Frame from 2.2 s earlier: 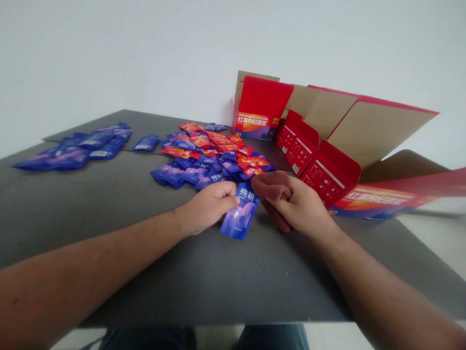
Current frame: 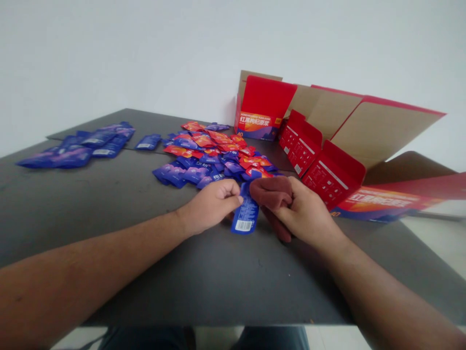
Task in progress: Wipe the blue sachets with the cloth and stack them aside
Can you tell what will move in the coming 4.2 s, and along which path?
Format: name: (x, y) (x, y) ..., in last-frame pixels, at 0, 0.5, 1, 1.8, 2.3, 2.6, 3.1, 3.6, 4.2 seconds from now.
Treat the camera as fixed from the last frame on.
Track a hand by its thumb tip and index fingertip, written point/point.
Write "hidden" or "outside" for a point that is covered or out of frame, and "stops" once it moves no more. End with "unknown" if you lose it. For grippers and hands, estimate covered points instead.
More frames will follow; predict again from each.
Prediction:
reddish-brown cloth: hidden (260, 212) (258, 216) (253, 223) (259, 211) (261, 210) (253, 220) (256, 216) (256, 217)
blue sachet: (246, 210) (240, 224) (244, 210) (246, 194) stops

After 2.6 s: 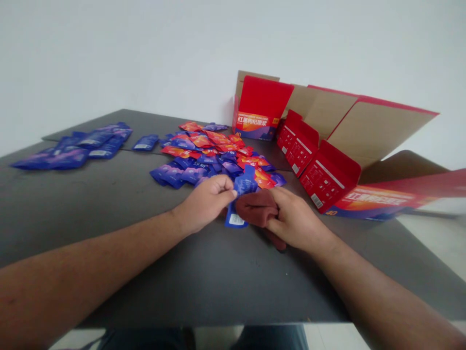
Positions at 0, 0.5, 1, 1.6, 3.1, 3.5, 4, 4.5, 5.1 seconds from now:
reddish-brown cloth: (258, 209) (251, 220) (253, 216) (253, 216) (254, 214) (251, 218) (254, 214) stops

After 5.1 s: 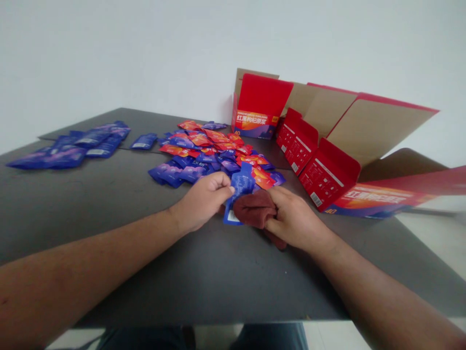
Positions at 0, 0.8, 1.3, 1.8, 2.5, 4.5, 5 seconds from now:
reddish-brown cloth: (256, 210) (251, 219) (262, 200) (261, 201) (260, 202) hidden hidden
blue sachet: (240, 189) (243, 192) (239, 208) (236, 220) (238, 214) hidden (104, 165)
left hand: (235, 190)/(228, 194) (237, 193)/(230, 197) (237, 196)/(231, 198) (237, 199)/(233, 201) (239, 199)/(233, 202) unknown
right hand: (267, 220)/(261, 213) (265, 220)/(260, 214) (266, 211)/(258, 200) unknown

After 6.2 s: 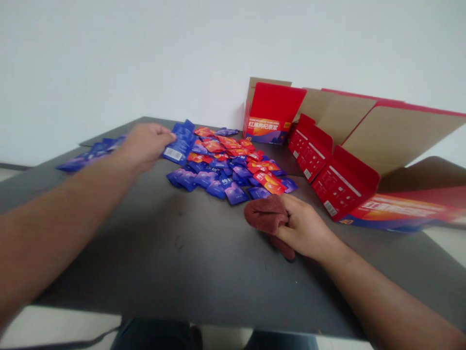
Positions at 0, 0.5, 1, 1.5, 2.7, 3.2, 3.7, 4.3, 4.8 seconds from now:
reddish-brown cloth: (267, 216) (276, 204) (258, 222) (265, 216) (264, 214) (260, 221) (270, 209) (267, 213) (252, 234)
blue sachet: (180, 142) (247, 214) (238, 229) (241, 226) (242, 228) (239, 231) (244, 229) (242, 229) (251, 204)
left hand: (182, 144)/(183, 146) (246, 202)/(238, 203) (247, 211)/(240, 211) (245, 208)/(239, 215) (246, 208)/(240, 214) (247, 210)/(240, 215) (248, 212)/(240, 217) (246, 210)/(239, 215) (243, 204)/(238, 212)
right hand: (273, 223)/(267, 215) (282, 210)/(278, 198) (271, 225)/(267, 218) (272, 225)/(270, 217) (268, 223)/(266, 217) (271, 223)/(266, 215) (273, 216)/(262, 201) (271, 222)/(265, 212) (267, 235)/(264, 229)

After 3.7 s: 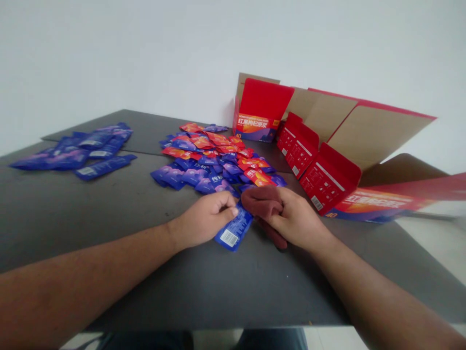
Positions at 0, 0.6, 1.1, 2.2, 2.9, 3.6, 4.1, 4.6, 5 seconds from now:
reddish-brown cloth: (262, 205) (259, 210) (244, 232) (244, 224) (250, 220) (258, 210) (256, 214) (257, 210) (255, 214)
blue sachet: (236, 227) (234, 227) (243, 201) (236, 198) (232, 222) (235, 228) (233, 229) (233, 223) (232, 225)
left hand: (240, 209)/(231, 215) (238, 208)/(230, 213) (234, 202)/(230, 210) (230, 195)/(224, 205) (231, 201)/(227, 210) (238, 208)/(230, 215) (236, 206)/(229, 213) (233, 203)/(228, 210) (233, 201)/(228, 210)
right hand: (264, 212)/(253, 198) (263, 219)/(257, 208) (259, 231)/(256, 225) (255, 233)/(252, 226) (263, 224)/(260, 218) (266, 216)/(256, 202) (264, 220)/(258, 211) (264, 219)/(261, 212) (264, 223)/(261, 217)

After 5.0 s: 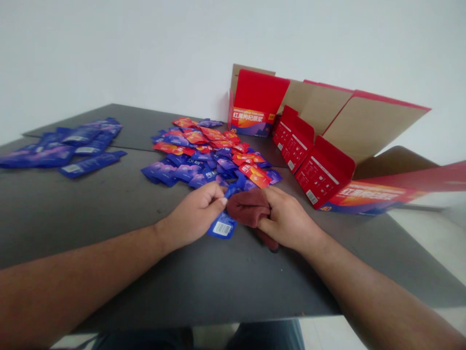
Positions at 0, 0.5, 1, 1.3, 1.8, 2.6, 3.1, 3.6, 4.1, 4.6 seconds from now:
reddish-brown cloth: (249, 209) (241, 222) (248, 209) (247, 210) (229, 237) (238, 218) (249, 208) (255, 199) (273, 189) (265, 225)
blue sachet: (225, 221) (232, 198) (224, 219) (224, 219) (233, 198) (232, 191) (225, 228) (228, 222) (235, 213) (213, 229)
left hand: (226, 197)/(221, 206) (226, 197)/(221, 206) (225, 197)/(220, 206) (225, 196)/(220, 205) (225, 195)/(220, 205) (224, 192)/(218, 203) (230, 205)/(221, 210) (230, 206)/(221, 211) (229, 201)/(220, 209) (237, 205)/(229, 227)
right hand: (258, 218)/(255, 212) (256, 223)/(251, 216) (257, 219)/(253, 211) (257, 221)/(253, 214) (246, 232)/(243, 225) (248, 227)/(244, 220) (257, 212)/(250, 201) (256, 209)/(245, 194) (267, 183)/(265, 177) (259, 232)/(248, 210)

